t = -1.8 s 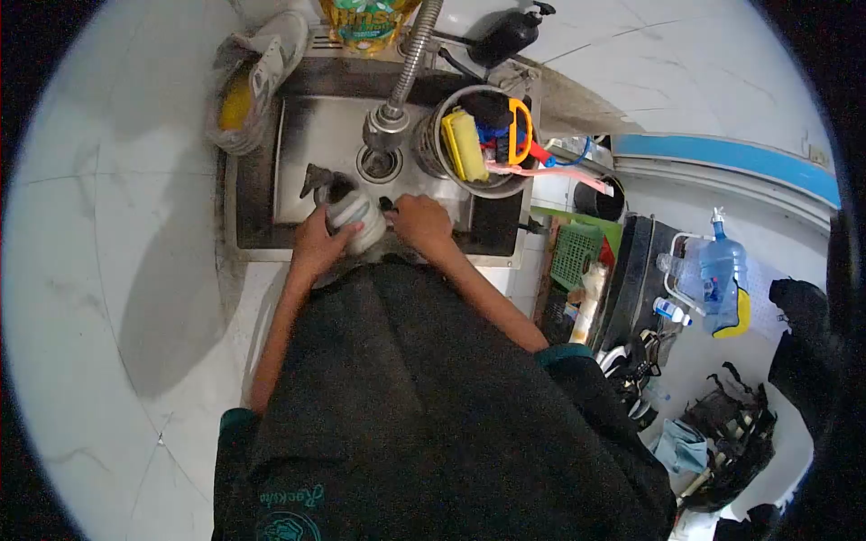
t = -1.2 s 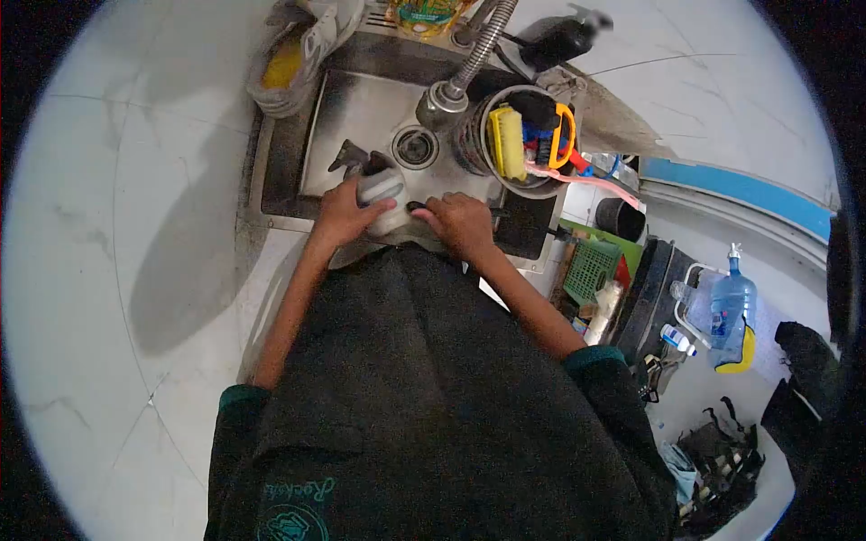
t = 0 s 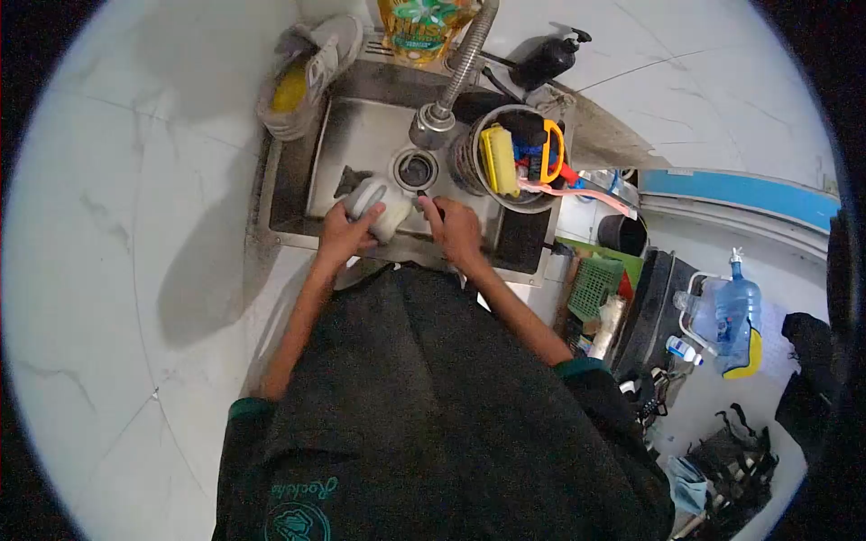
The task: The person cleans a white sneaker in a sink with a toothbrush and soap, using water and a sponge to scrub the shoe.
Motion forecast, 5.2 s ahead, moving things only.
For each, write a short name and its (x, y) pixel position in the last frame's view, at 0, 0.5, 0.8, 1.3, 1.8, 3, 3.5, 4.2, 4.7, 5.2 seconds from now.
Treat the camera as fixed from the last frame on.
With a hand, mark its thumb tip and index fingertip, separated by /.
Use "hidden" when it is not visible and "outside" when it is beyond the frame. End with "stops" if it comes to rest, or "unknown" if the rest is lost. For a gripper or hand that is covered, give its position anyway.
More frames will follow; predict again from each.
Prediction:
white and grey sneaker: (375, 206) (377, 190) (377, 189) (380, 196) (380, 194) (392, 195) (391, 203) (386, 203) (375, 202) (372, 208)
black toothbrush: (433, 206) (403, 178) (396, 203) (396, 206) (385, 198) (403, 195) (408, 184) (398, 187) (383, 189) (410, 182)
left hand: (380, 205)/(366, 205) (380, 220)/(375, 162) (377, 216)/(374, 158) (372, 230)/(376, 173) (370, 227)/(377, 174) (380, 225)/(388, 172) (375, 229)/(389, 180) (370, 228)/(385, 179) (368, 229)/(374, 180) (362, 238)/(365, 190)
right hand: (421, 201)/(432, 216) (408, 169)/(398, 190) (397, 198)/(398, 204) (390, 211)/(397, 214) (379, 201)/(383, 203) (398, 192)/(401, 199) (397, 190)/(401, 199) (391, 183)/(395, 193) (382, 185)/(389, 194) (400, 172)/(406, 189)

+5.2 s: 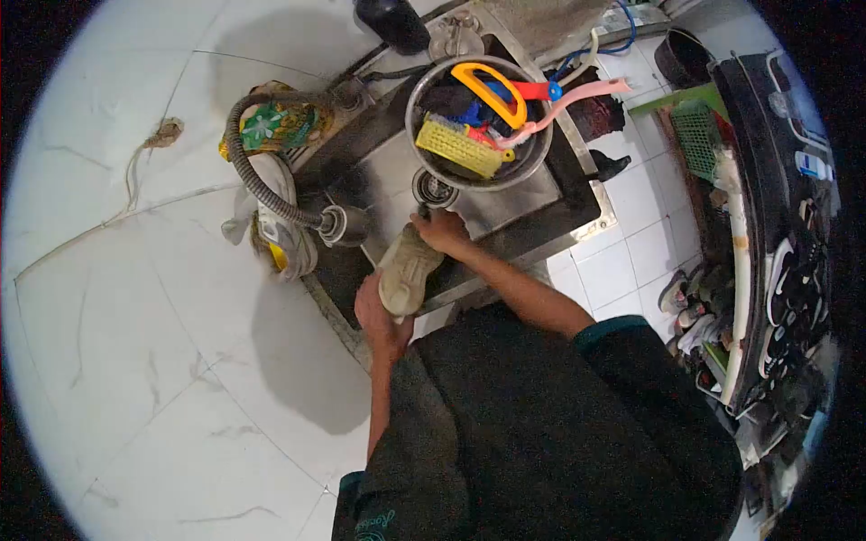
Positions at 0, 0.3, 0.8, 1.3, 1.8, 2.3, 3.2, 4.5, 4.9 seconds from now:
white and grey sneaker: (406, 270) (392, 281) (390, 246) (383, 235) (386, 273) (400, 254) (408, 245) (426, 251) (425, 250)
black toothbrush: (426, 214) (425, 229) (440, 210) (419, 225) (397, 250) (429, 214) stops
left hand: (411, 304)/(380, 272) (398, 324)/(385, 310) (405, 325)/(373, 289) (402, 263)/(347, 235) (406, 294)/(355, 258) (398, 250)/(349, 244) (424, 254)/(397, 224) (433, 271)/(414, 227) (427, 267)/(410, 220)
right hand: (406, 219)/(431, 218) (387, 229)/(401, 238) (400, 224)/(428, 209) (400, 271)/(411, 215) (428, 283)/(384, 236) (421, 241)/(431, 215) (410, 228)/(422, 214) (414, 252)/(426, 238) (415, 225)/(428, 215)

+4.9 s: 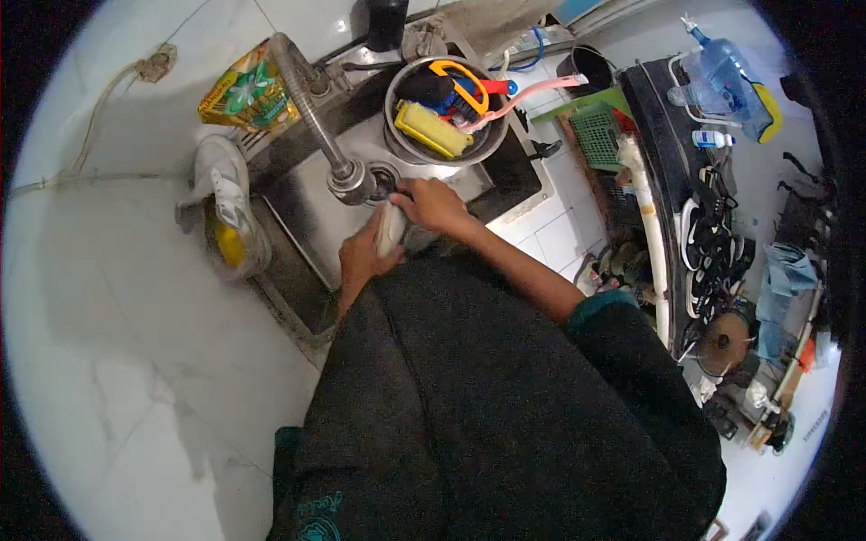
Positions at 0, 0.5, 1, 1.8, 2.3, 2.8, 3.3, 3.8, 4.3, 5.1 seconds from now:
white and grey sneaker: (395, 229) (384, 234) (396, 228) (393, 227) (389, 230) (396, 225) (368, 220) (370, 229) (373, 232) (366, 237)
black toothbrush: (401, 193) (396, 210) (419, 192) (407, 198) (393, 201) (400, 179) (393, 182) (409, 243) (404, 241) (398, 226)
left hand: (399, 245)/(378, 201) (392, 246)/(373, 200) (394, 250)/(379, 202) (394, 249)/(377, 202) (401, 248)/(377, 210) (401, 243)/(379, 200) (386, 237)/(349, 205) (376, 263)/(348, 240) (390, 257)/(381, 226) (383, 253)/(368, 222)
right hand: (394, 199)/(400, 193) (388, 217)/(396, 211) (404, 197)/(411, 190) (406, 200)/(409, 192) (392, 215)/(395, 205) (393, 182)/(399, 179) (389, 184)/(388, 192) (405, 248)/(407, 236) (399, 248)/(403, 236) (392, 232)/(397, 224)

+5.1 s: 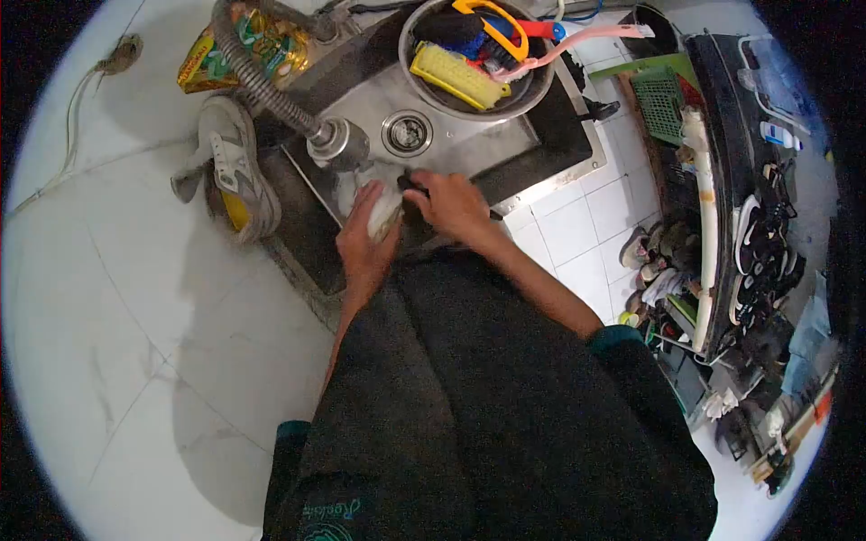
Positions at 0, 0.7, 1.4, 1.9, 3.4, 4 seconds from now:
white and grey sneaker: (376, 200) (361, 211) (366, 200) (380, 197) (361, 202) (356, 168)
black toothbrush: (415, 188) (391, 182) (396, 183) (403, 169) (404, 216) (425, 158)
left hand: (396, 219)/(379, 184) (373, 234)/(357, 201) (370, 229)/(352, 199) (389, 244)/(388, 206) (366, 230)/(348, 197) (307, 146)/(297, 126)
right hand: (407, 196)/(416, 185) (385, 184)/(394, 179) (389, 181)/(398, 177) (395, 172)/(407, 168) (396, 223)/(411, 218) (416, 159)/(420, 166)

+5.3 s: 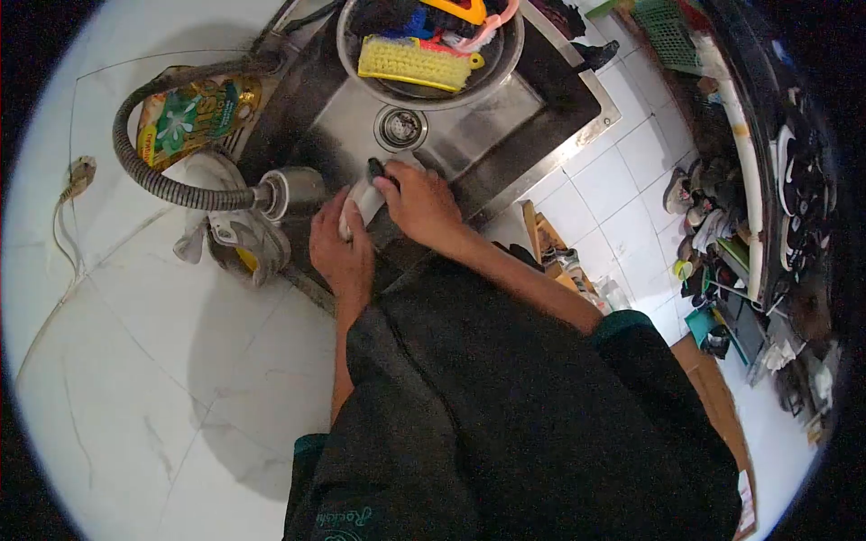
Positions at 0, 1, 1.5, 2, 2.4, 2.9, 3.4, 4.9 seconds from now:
white and grey sneaker: (368, 200) (389, 196) (397, 200) (381, 208) (385, 210) (401, 190) (398, 184) (378, 172)
black toothbrush: (383, 176) (411, 150) (418, 151) (424, 152) hidden hidden hidden (646, 121)
left hand: (350, 207)/(344, 196) (368, 205)/(356, 189) (362, 217)/(358, 200) (351, 221)/(340, 207) (356, 212)/(329, 216) (371, 193)/(346, 206) (379, 172)/(344, 179) (370, 170)/(305, 164)
right hand: (380, 184)/(389, 177) (402, 155)/(417, 153) (406, 168)/(416, 156) (405, 169)/(422, 165) unknown

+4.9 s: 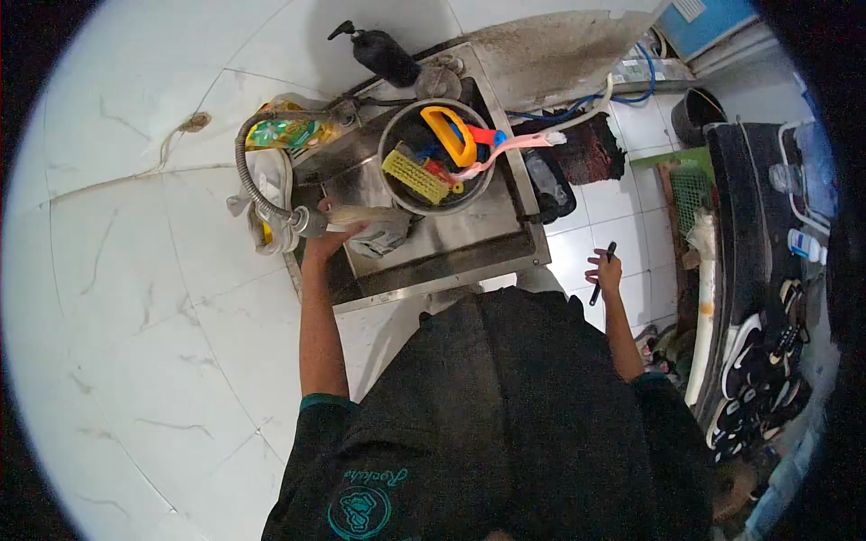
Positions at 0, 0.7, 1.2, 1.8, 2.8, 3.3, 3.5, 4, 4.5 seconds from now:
white and grey sneaker: (371, 229) (382, 232) (382, 229) (386, 245) (368, 243) (373, 241) stops
black toothbrush: (602, 273) (596, 291) (594, 286) (618, 257) (384, 249) (389, 249) (386, 249) (399, 246) (389, 242)
left hand: (365, 226)/(332, 200) (379, 261)/(367, 213) (377, 255)/(368, 205) (384, 275)/(361, 235) (374, 273)/(352, 235) (378, 266)/(358, 235) (379, 269)/(360, 240) (378, 264)/(357, 225) (376, 265)/(353, 226)
right hand: (601, 253)/(594, 251) (594, 269)/(590, 269) (592, 264)/(588, 264) (616, 254)/(611, 258) (380, 257)/(383, 244) (386, 255)/(388, 243) (388, 262)/(388, 251) (394, 252)/(392, 236) (372, 246)/(375, 234)

